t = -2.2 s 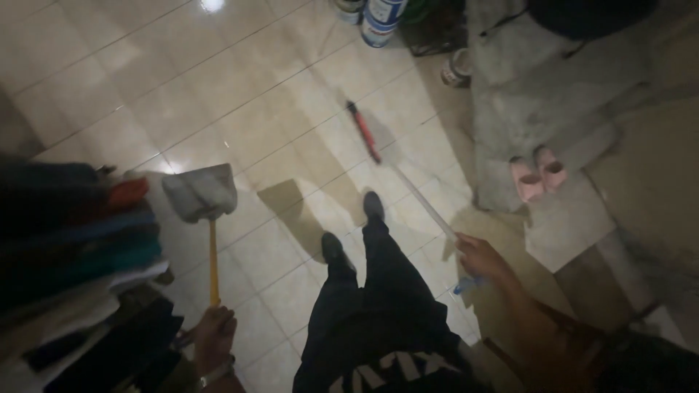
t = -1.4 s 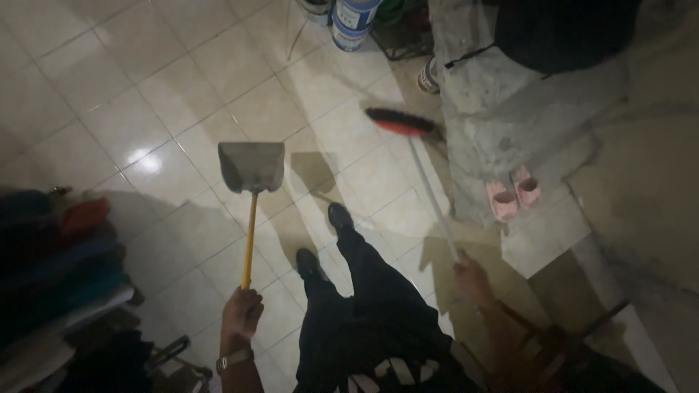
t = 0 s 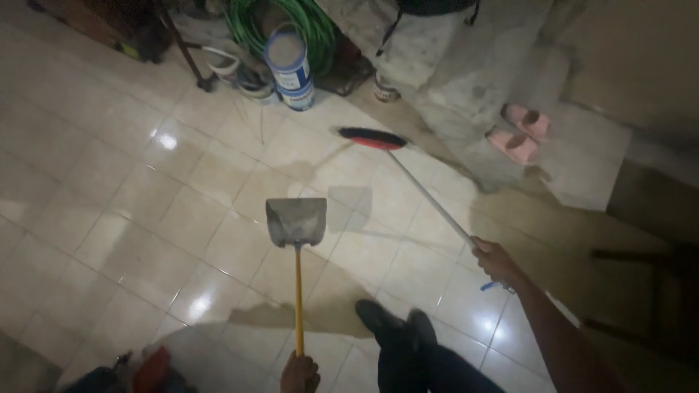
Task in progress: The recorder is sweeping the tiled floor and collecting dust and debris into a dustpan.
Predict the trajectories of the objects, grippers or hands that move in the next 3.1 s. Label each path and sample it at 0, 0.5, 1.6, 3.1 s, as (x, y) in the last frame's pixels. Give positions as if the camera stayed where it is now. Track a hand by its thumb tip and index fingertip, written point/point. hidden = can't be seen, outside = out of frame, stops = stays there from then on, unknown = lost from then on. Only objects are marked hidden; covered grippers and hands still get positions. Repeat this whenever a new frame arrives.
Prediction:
red and black broom with gray handle: (375, 140) (387, 151) (376, 147) (416, 148)
gray dustpan with yellow handle: (296, 223) (319, 248) stops
left hand: (301, 363)/(303, 358) (340, 389)/(339, 382) (327, 375)/(330, 365) (325, 376)/(326, 367)
right hand: (471, 247)/(468, 235) (451, 261)/(450, 248) (460, 265)/(459, 250) (502, 301)/(497, 284)

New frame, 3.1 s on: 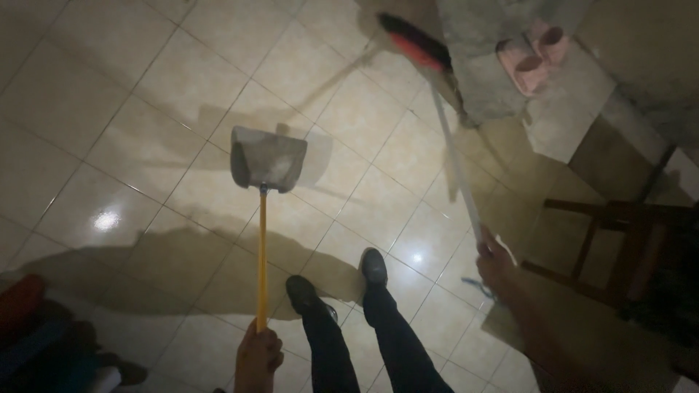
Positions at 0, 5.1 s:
red and black broom with gray handle: (417, 47) (476, 112)
right hand: (482, 250)/(478, 231) (423, 292)/(435, 274)

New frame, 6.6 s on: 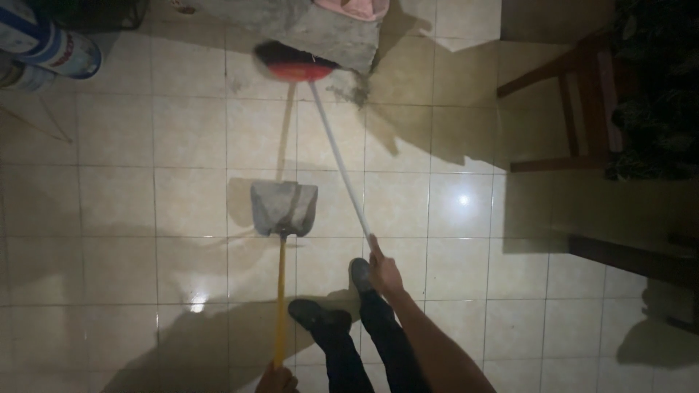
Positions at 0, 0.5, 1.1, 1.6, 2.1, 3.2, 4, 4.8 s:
red and black broom with gray handle: (297, 66) (331, 97) (461, 103) (333, 151) (298, 121) (276, 108) (111, 384) (271, 121)
gray dustpan with yellow handle: (284, 210) (286, 205) (246, 232) (197, 264) (126, 292) (142, 309) outside outside
left hand: (295, 365)/(288, 356) (289, 348)/(297, 351) unknown
right hand: (370, 254)/(372, 231) (455, 301)/(452, 277) (497, 288)/(490, 279) (360, 267)/(362, 265) (403, 248)/(401, 243) (366, 209)/(369, 205) (264, 369)/(264, 364) (468, 163)/(461, 155)

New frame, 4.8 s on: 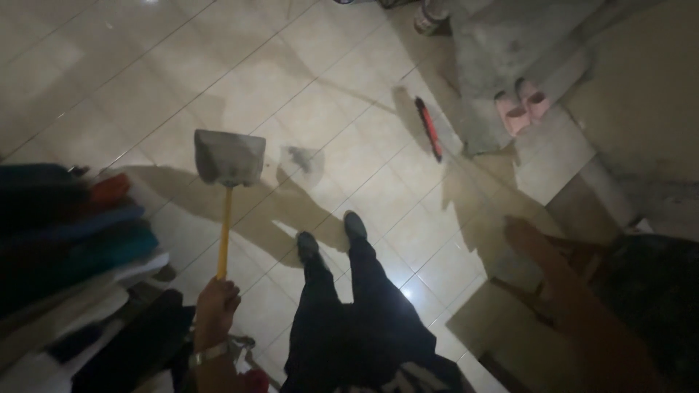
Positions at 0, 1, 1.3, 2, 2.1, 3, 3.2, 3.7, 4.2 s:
red and black broom with gray handle: (429, 130) (308, 145) (376, 117) (379, 104) (378, 97) (286, 154) (278, 148) (186, 137) (258, 165)
gray dustpan with yellow handle: (229, 159) (206, 151) (211, 160) (226, 163) (228, 160) (202, 168) (183, 174) (145, 214) (156, 218)
left hand: (227, 282)/(228, 279) (222, 271)/(222, 269) (227, 283)/(225, 285) (247, 292)/(247, 287) (248, 293)/(245, 284) (234, 284)/(232, 285) (220, 292)/(220, 293) (207, 337)/(204, 338) (200, 336)/(200, 336)
right hand: (507, 237)/(506, 231) (427, 229)/(422, 226) (490, 204)/(487, 206) (497, 179)/(496, 177) (509, 176)/(498, 173) (411, 204)/(409, 198) (424, 186)/(419, 177) (329, 130)/(322, 127) (403, 120)/(390, 116)

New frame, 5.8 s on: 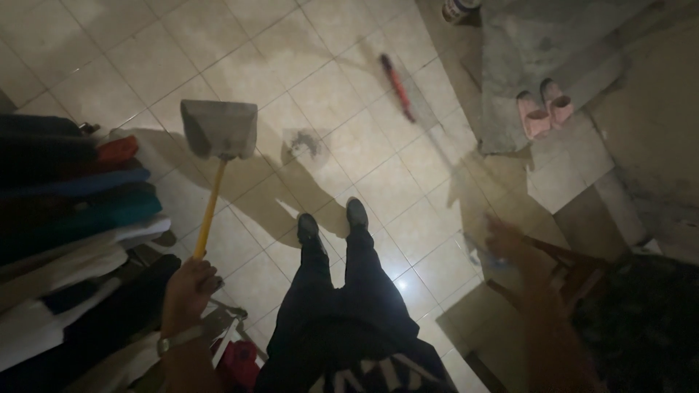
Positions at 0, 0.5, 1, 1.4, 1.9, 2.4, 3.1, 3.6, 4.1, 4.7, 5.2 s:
red and black broom with gray handle: (399, 88) (425, 122) (311, 145) (361, 132) (462, 186) (540, 238) (603, 179) (641, 148) (640, 144) (658, 136) (638, 129)
gray dustpan with yellow handle: (220, 130) (229, 137) (219, 133) (231, 134) (331, 165) (449, 183) (494, 174) (531, 176) (512, 185) (538, 178) (542, 178)
left hand: (203, 265)/(205, 257) (222, 271)/(227, 275) (214, 253)/(215, 252) (219, 260)/(215, 257) (279, 267)/(278, 265) (379, 246)/(379, 245) (441, 213)/(442, 211) (475, 221)/(478, 217) (473, 239)/(470, 236) (497, 238)/(492, 233) (503, 235)/(499, 233)
right hand: (482, 239)/(480, 229) (437, 235)/(439, 236) (389, 254)/(384, 256) (434, 276)/(426, 267) (457, 330)/(455, 323) (496, 378)/(496, 363) (532, 295)/(532, 296) (588, 224)/(583, 225) (588, 219)/(588, 218) (609, 230)/(607, 228) (598, 225)/(596, 227)

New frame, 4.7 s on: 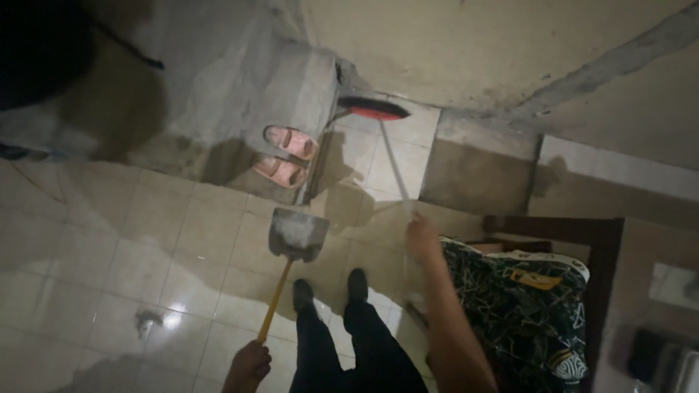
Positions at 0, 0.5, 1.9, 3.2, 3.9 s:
red and black broom with gray handle: (374, 110) (355, 117) (347, 132) (353, 145) (342, 164)
gray dustpan with yellow handle: (298, 236) (293, 240) (272, 246) (265, 254) (263, 265)
left hand: (266, 349)/(265, 343) (260, 349)/(258, 348) (247, 358)/(241, 357) (249, 368)/(245, 368) (255, 381)/(251, 381)
right hand: (409, 227)/(410, 223) (398, 228)/(402, 229) (432, 228)/(431, 223) (432, 263)/(431, 258) (429, 285)/(434, 282)

